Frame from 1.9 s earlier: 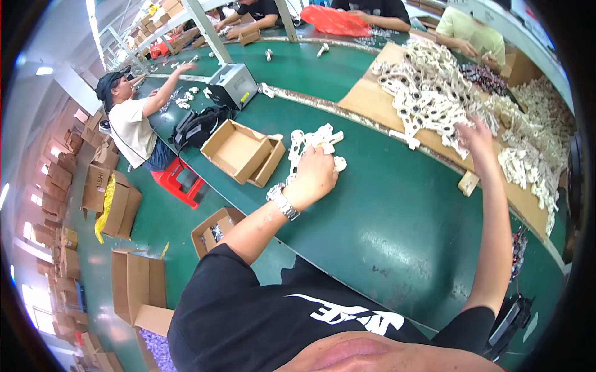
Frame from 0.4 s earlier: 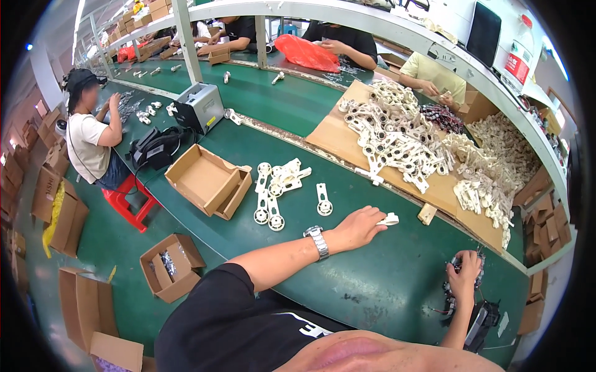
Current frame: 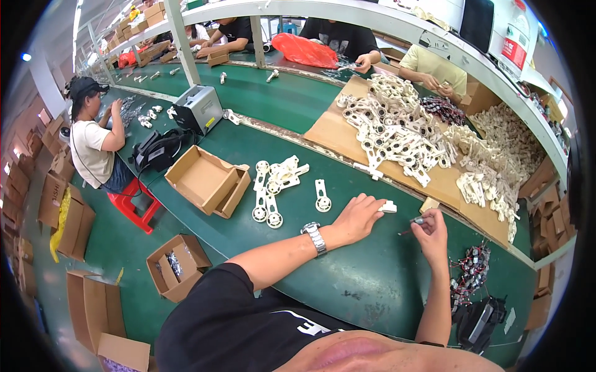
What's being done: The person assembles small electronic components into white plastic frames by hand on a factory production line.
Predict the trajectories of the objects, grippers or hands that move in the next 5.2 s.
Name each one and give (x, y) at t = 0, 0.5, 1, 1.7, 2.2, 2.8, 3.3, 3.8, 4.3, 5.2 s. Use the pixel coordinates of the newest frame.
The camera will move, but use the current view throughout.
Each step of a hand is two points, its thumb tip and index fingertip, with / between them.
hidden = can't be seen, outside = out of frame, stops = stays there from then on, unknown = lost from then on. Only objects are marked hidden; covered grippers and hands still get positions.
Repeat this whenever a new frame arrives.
white plastic frame: (386, 207) (380, 209) (376, 203) (380, 215) (384, 222) (385, 227) (386, 228) stops
small motor with red wire: (417, 221) (406, 218) (405, 232) (394, 229) (391, 229) (392, 231) stops
left hand: (378, 214)/(383, 203) (371, 215)/(381, 202) (372, 206)/(374, 203) (374, 214)/(377, 211) (376, 221)/(380, 218) (378, 225)/(379, 224) (379, 229)/(379, 229) (379, 229)/(387, 221) (379, 230)/(388, 218) (381, 231)/(390, 218)
right hand: (414, 223)/(424, 216) (406, 224)/(406, 216) (399, 231)/(405, 225) (393, 232)/(398, 227) (386, 235)/(393, 225) (390, 237)/(396, 226) (391, 238)/(396, 227) (390, 239)/(393, 228) (392, 238)/(395, 228) (390, 236)/(387, 224)

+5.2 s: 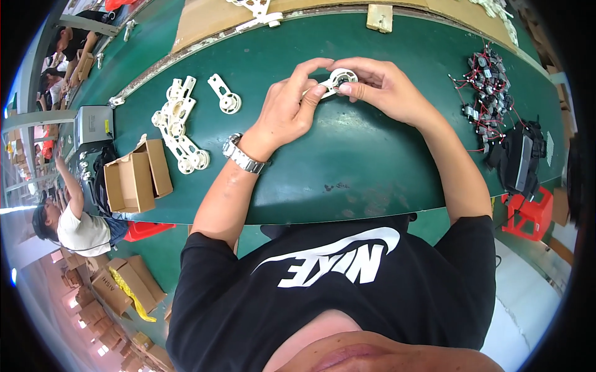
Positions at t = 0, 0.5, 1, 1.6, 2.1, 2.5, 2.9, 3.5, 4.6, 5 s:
white plastic frame: (335, 83) (332, 82) (334, 82) (336, 74) (319, 46) hidden hidden hidden hidden hidden
white plastic frame: (224, 95) (224, 95) (224, 95) (224, 95) (229, 93) (242, 68) (268, 60) (304, 62) (296, 52) (304, 53)
small motor with red wire: (343, 82) (339, 80) (341, 78) (344, 71) (330, 33) hidden hidden hidden hidden hidden
small motor with red wire: hidden hidden hidden hidden hidden hidden hidden (475, 105) (355, 50) (355, 59)
left hand: (324, 85)/(326, 61) (322, 83)/(324, 61) (324, 84)/(324, 62) (325, 78)/(319, 54) (238, 75)/(217, 89) (242, 44)/(241, 53) (260, 37)/(277, 43) (293, 54)/(303, 49) (288, 58)/(297, 54) (289, 61)/(296, 52)
right hand: (342, 86)/(329, 71) (336, 79)/(327, 72) (338, 81)/(331, 73) (338, 74)/(332, 64) (325, 27)/(328, 36) outside (473, 41)/(469, 34) (467, 109)/(474, 100) (353, 59)/(353, 42) (359, 68)/(358, 57)

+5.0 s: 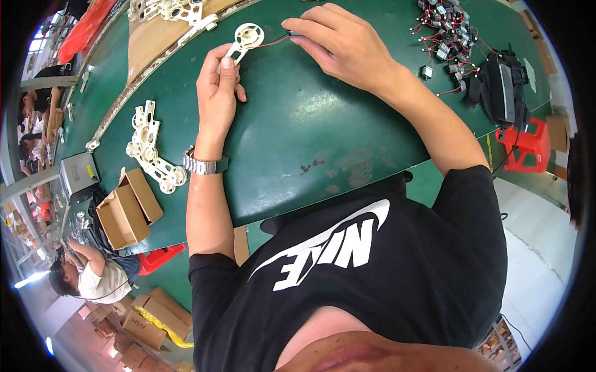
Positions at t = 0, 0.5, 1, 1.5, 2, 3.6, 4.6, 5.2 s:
white plastic frame: (242, 44) (250, 48) (258, 54) (259, 55) (266, 61) (265, 63) (273, 64) (280, 63)
small motor with red wire: (293, 33) (296, 31) (294, 35) (296, 43) (286, 52) (286, 51) (291, 52) (297, 52)
left hand: (232, 57)/(239, 46) (235, 56)/(240, 43) (238, 59)/(250, 47) (243, 60)/(243, 44) (263, 67)/(245, 39) (261, 68)/(248, 38) (265, 67)/(256, 41) (269, 69)/(261, 42)
right hand: (301, 41)/(295, 30) (301, 31)/(292, 19) (297, 44)/(291, 30) (297, 50)/(289, 37) (291, 60)/(284, 47) (295, 57)/(285, 42) (289, 51)/(277, 48) (291, 60)/(281, 47)

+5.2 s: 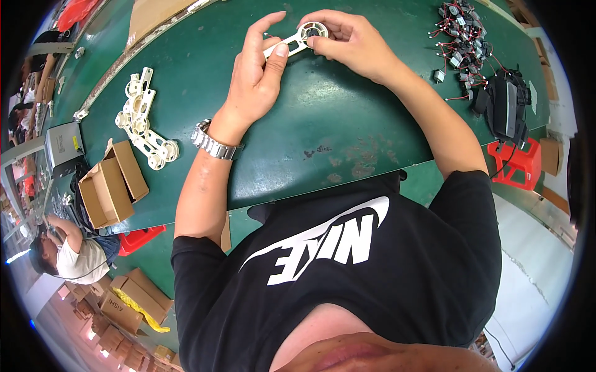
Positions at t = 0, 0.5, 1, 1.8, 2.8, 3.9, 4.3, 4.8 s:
white plastic frame: (299, 41) (293, 7) hidden hidden hidden hidden hidden hidden
white plastic frame: hidden hidden (130, 56) (271, 27) (266, 28) (284, 38) (289, 40) (286, 42)
small motor with red wire: (314, 34) outside hidden hidden hidden hidden hidden hidden
small motor with red wire: (439, 75) (439, 75) (439, 75) (421, 55) (326, 12) (308, 34) (310, 38) (307, 42)
left hand: (284, 46)/(278, 19) (159, 68)/(146, 65) (141, 52)/(131, 59) (265, 37)/(260, 33) (234, 29)/(253, 33) (263, 37)/(271, 37) (276, 42)/(279, 40) (275, 40)/(276, 39)
right hand: (306, 42)/(297, 28) outside/(306, 1) outside (408, 55)/(418, 48) (316, 21)/(323, 4) (309, 44)/(311, 32) (315, 50)/(314, 30) (314, 48)/(308, 36)

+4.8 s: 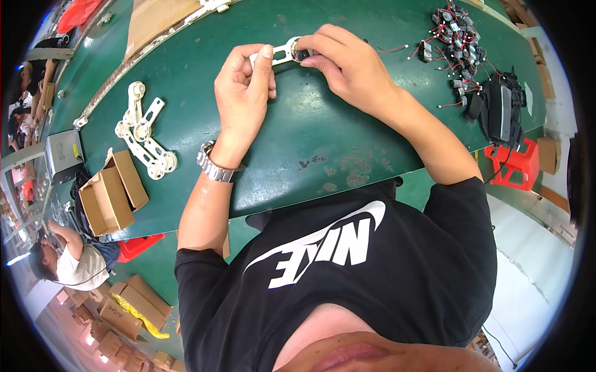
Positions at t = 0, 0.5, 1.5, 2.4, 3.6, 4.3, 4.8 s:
white plastic frame: (282, 54) (289, 52) (299, 60) hidden hidden hidden hidden
small motor with red wire: (302, 55) (306, 49) (314, 56) hidden hidden hidden hidden
small motor with red wire: hidden hidden hidden (362, 55) (362, 55) outside hidden
left hand: (271, 52)/(273, 51) (272, 53)/(278, 51) (279, 55)/(285, 56) (214, 50)/(212, 41) (233, 38)/(235, 37) (231, 41)/(231, 33) (240, 43)/(238, 42)
right hand: (309, 59)/(303, 48) (308, 54)/(308, 34) (306, 53)/(297, 55) outside (381, 74)/(396, 68) outside unknown

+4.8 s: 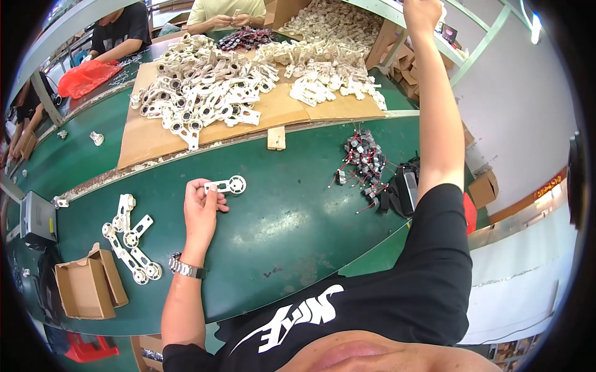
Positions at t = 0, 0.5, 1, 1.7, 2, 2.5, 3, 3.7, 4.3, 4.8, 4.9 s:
small motor with red wire: (341, 177) (341, 177) (341, 177) (341, 175) (343, 173) (347, 146) (253, 189) (255, 184) (249, 187) stops
right hand: outside outside (388, 33)/(384, 27) (340, 184)/(348, 174) (340, 176)/(344, 171) (355, 143)/(349, 131) (253, 192)/(247, 183) (255, 185)/(250, 177) (250, 190)/(250, 180) stops

